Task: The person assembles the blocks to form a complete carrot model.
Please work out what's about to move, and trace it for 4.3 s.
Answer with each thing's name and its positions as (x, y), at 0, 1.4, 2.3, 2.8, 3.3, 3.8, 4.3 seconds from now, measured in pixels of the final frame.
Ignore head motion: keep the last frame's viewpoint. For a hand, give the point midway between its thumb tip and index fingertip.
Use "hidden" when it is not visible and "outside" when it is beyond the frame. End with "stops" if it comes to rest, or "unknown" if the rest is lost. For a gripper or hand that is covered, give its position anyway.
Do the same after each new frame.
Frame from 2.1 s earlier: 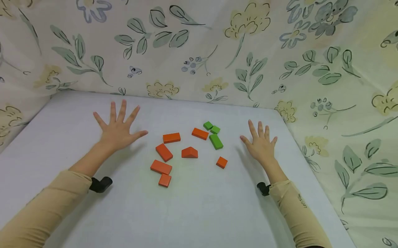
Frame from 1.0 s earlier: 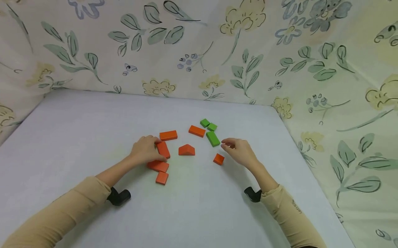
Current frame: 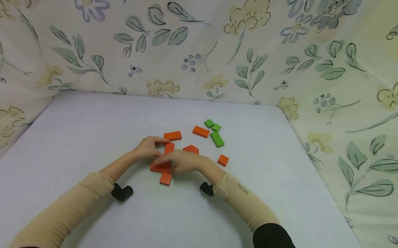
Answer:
orange rectangular block: (169, 149) (169, 151) (180, 153) stops
orange rectangular block: (161, 167) (190, 165) (192, 153) stops
orange triangular block: (191, 149) (190, 147) (192, 138) stops
left hand: (166, 150) (168, 151) (179, 153) (182, 155) stops
right hand: (162, 168) (189, 166) (190, 154) (189, 156) (189, 156) (196, 136) (205, 130)

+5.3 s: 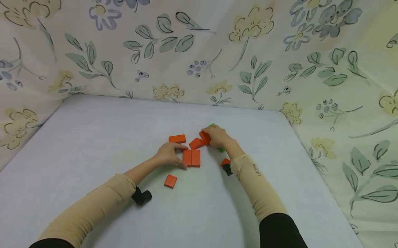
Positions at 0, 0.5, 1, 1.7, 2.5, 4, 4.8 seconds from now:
orange rectangular block: (205, 138) (209, 140) (210, 145) (206, 152) stops
small orange square block: (226, 163) (226, 163) (226, 163) (226, 163) (226, 163) (224, 163) (215, 167)
right hand: (206, 136) (209, 140) (208, 146) (205, 154) (203, 159) (224, 166) (214, 170)

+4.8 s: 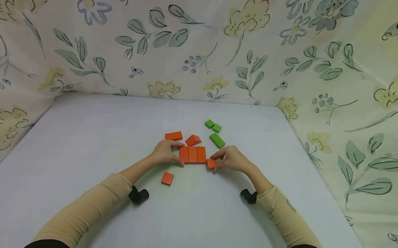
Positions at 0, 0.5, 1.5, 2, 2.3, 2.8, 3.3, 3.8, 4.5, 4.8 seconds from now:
small orange square block: (211, 164) (203, 168) (190, 169) (188, 169) (189, 169) (189, 167) hidden hidden hidden (188, 167)
small orange square block: (167, 178) (167, 178) (167, 178) (167, 178) (167, 178) (167, 178) (167, 178) (165, 178) (180, 185) (191, 178)
right hand: (211, 166) (203, 170) (190, 171) (188, 172) (189, 171) (190, 170) (177, 181) (166, 178) (180, 186) (191, 180)

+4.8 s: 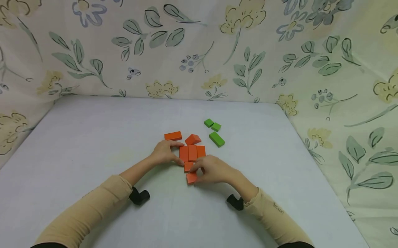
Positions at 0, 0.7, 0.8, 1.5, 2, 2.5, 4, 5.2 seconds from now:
orange rectangular block: (173, 136) (173, 136) (173, 136) (173, 136) (173, 136) (173, 136) (177, 137) (193, 176)
small orange square block: (192, 178) (200, 168) stops
right hand: (192, 179) (200, 170) (200, 170) (198, 169) (199, 169) (198, 168) (182, 140) (199, 177)

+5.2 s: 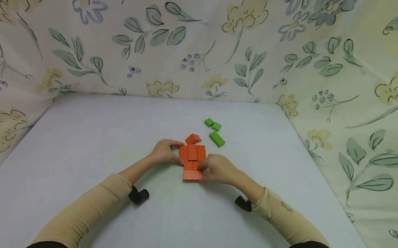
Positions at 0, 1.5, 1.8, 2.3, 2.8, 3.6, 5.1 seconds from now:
orange triangular block: (193, 139) (192, 139) (191, 139) (195, 162) (196, 188) (192, 190) (193, 184)
right hand: (199, 177) (196, 137) (192, 138) (198, 163) (197, 192) (196, 193) (218, 141)

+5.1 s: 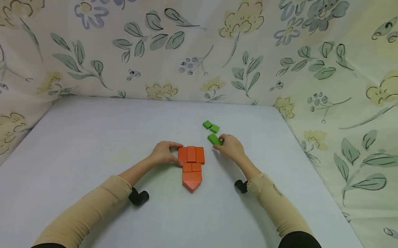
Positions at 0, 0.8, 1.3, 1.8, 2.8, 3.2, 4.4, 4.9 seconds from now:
green rectangular block: (215, 141) (214, 140) (199, 138) (193, 140) (192, 143) stops
small green square block: (215, 129) (215, 129) (215, 129) (215, 129) (215, 129) (214, 129) (203, 137) (201, 138)
right hand: (216, 143) (217, 144) (203, 141) (197, 141) (196, 137) (217, 125) (204, 138) (206, 128)

